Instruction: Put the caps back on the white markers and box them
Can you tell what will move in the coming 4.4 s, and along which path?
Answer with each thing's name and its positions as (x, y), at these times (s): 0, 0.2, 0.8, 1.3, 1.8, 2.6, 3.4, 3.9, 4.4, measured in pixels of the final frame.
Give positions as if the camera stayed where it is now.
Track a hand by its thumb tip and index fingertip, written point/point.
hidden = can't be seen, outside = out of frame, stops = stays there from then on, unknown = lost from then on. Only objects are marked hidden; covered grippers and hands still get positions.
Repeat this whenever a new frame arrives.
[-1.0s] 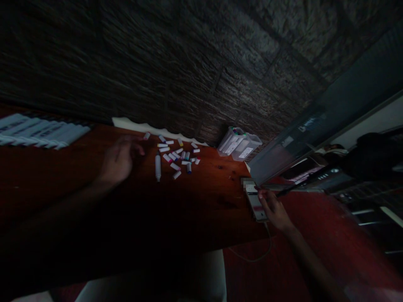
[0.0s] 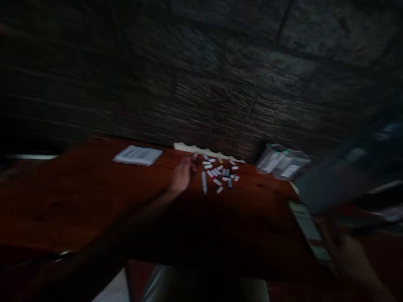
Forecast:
white dual-tip marker: (154, 158) (154, 158) (168, 161) (184, 165) (186, 173) (190, 185) (172, 166) (172, 165) (180, 167)
white cap with yellow end: hidden hidden hidden hidden hidden (209, 162) (167, 153) (157, 154) (165, 159)
white cap with yellow end: hidden hidden hidden hidden hidden hidden hidden (209, 166) (207, 176)
left hand: (187, 160)/(196, 167) (187, 161)/(191, 163) (166, 162)/(170, 160) (185, 162)/(187, 155) (188, 169)/(193, 163) (194, 181)/(198, 175) (161, 141)/(167, 167) (153, 145)/(161, 158) (164, 152)/(170, 161)

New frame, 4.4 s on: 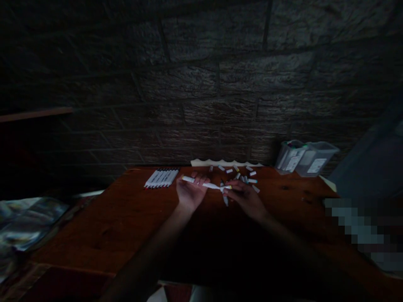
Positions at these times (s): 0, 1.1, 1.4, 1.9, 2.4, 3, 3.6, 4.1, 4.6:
white dual-tip marker: (201, 183) (224, 193) (223, 188) (228, 189) (234, 197) (232, 198) (305, 139) hidden hidden
white cap with yellow end: (227, 188) (236, 192) (236, 187) (242, 187) (245, 194) (240, 197) hidden hidden hidden
row of uncapped white markers: (161, 178) (161, 178) (161, 178) (161, 178) (161, 178) (161, 178) (161, 178) (156, 182) (177, 186)
left hand: (185, 172)/(191, 180) (217, 183)/(216, 200) (218, 184)/(217, 191) (219, 188)/(220, 195) (226, 197)/(228, 201) (226, 198)/(225, 200) (215, 182)/(219, 179) (175, 173)/(163, 169) unknown
right hand: (222, 192)/(224, 187) (241, 181)/(241, 195) (239, 183)/(240, 192) (240, 192)/(236, 187) (241, 183)/(246, 198) (235, 186)/(244, 202) (323, 124)/(334, 137) unknown

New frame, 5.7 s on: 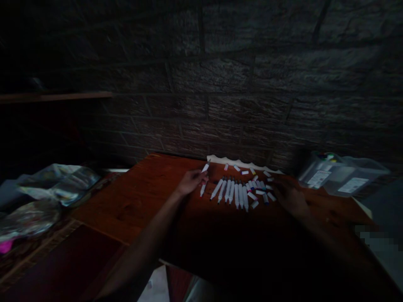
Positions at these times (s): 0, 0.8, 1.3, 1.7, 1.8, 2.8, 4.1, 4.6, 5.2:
white dual-tip marker: (203, 171) (193, 164) (208, 178) (221, 181) (227, 183) (216, 176) (222, 177) (241, 181) (232, 179)
white cap with yellow end: hidden hidden hidden (256, 170) (260, 173) (215, 168) (207, 169) hidden hidden
white cap with yellow end: hidden hidden hidden hidden hidden hidden (237, 185) (253, 181) hidden
left hand: (208, 172)/(208, 176) (196, 161)/(197, 161) (212, 173)/(212, 175) (226, 179)/(227, 176) (233, 183)/(234, 180) (213, 158)/(215, 180) (206, 163)/(212, 171) (235, 184)/(238, 174) (221, 170)/(215, 185)
right hand: (274, 186)/(271, 182) (280, 179)/(273, 176) (257, 168)/(257, 167) (256, 173)/(256, 169) (260, 177)/(260, 173) (260, 172)/(257, 174) (245, 187)/(243, 184) (257, 179)/(257, 181) (272, 172)/(263, 181)

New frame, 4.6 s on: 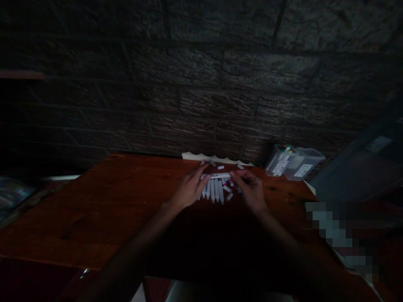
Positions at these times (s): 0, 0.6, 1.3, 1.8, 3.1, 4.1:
white dual-tip marker: (215, 176) (205, 175) (195, 174) (188, 176) (213, 195) (228, 180)
left hand: (209, 179)/(213, 170) (194, 167)/(189, 183) (201, 164)/(205, 168) (188, 157)/(192, 174) (221, 192)/(223, 196) (222, 192)/(226, 191)
right hand: (229, 173)/(230, 175) (242, 165)/(235, 174) (233, 175)/(230, 178) (234, 176)/(231, 178) (230, 176)/(227, 179) (224, 185)/(224, 182)

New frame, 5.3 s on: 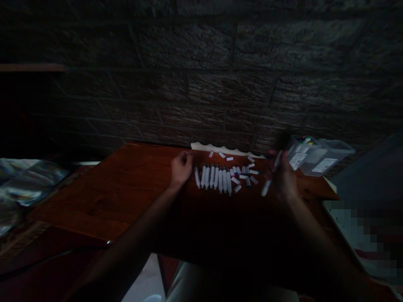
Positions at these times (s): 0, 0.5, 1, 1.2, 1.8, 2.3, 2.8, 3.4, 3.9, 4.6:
white dual-tip marker: (272, 174) (277, 177) (274, 171) (336, 145) hidden hidden hidden hidden hidden hidden
white dual-tip marker: (197, 177) (197, 177) (197, 177) (197, 177) (197, 177) (198, 181) (199, 185) (196, 180) (217, 174) (223, 190)
left hand: (191, 153)/(193, 157) (192, 155)/(193, 158) (193, 156)/(192, 161) (193, 156)/(190, 164) (203, 166)/(194, 171) (201, 169)/(197, 173) (202, 174)/(195, 179) (201, 172)/(195, 176) (218, 174)/(215, 173) (223, 191)/(225, 184)
right hand: (285, 149)/(269, 156) (299, 150)/(282, 169) (291, 149)/(279, 160) (355, 127)/(332, 137) (319, 129)/(332, 125) (251, 174)/(249, 173) (238, 180)/(235, 179) (240, 182)/(237, 179) (240, 177)/(238, 176) (243, 177)/(241, 173)

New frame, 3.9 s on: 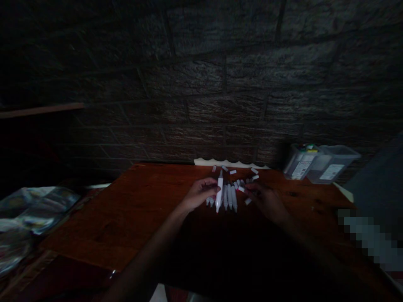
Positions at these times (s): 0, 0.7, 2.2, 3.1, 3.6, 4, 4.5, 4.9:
white dual-tip marker: (220, 192) (226, 208) (213, 197) (208, 203) (215, 209) (217, 207) (199, 190) (203, 189)
white cap with pink end: (241, 189) (241, 193) hidden (241, 182) (237, 190) (232, 193) (196, 175) (198, 175)
left hand: (222, 190)/(219, 188) (229, 208)/(231, 200) (222, 185)/(226, 190) (221, 193)/(227, 195) (227, 201)/(231, 204) (226, 191)/(228, 209) (192, 163)/(196, 188) (189, 163)/(197, 188)
right hand: (246, 191)/(244, 189) (248, 191)/(246, 187) (254, 190)/(251, 192) (244, 186)/(242, 182) (240, 191)/(238, 185) (242, 189)/(235, 182) (246, 181)/(244, 177) (246, 182)/(244, 179)

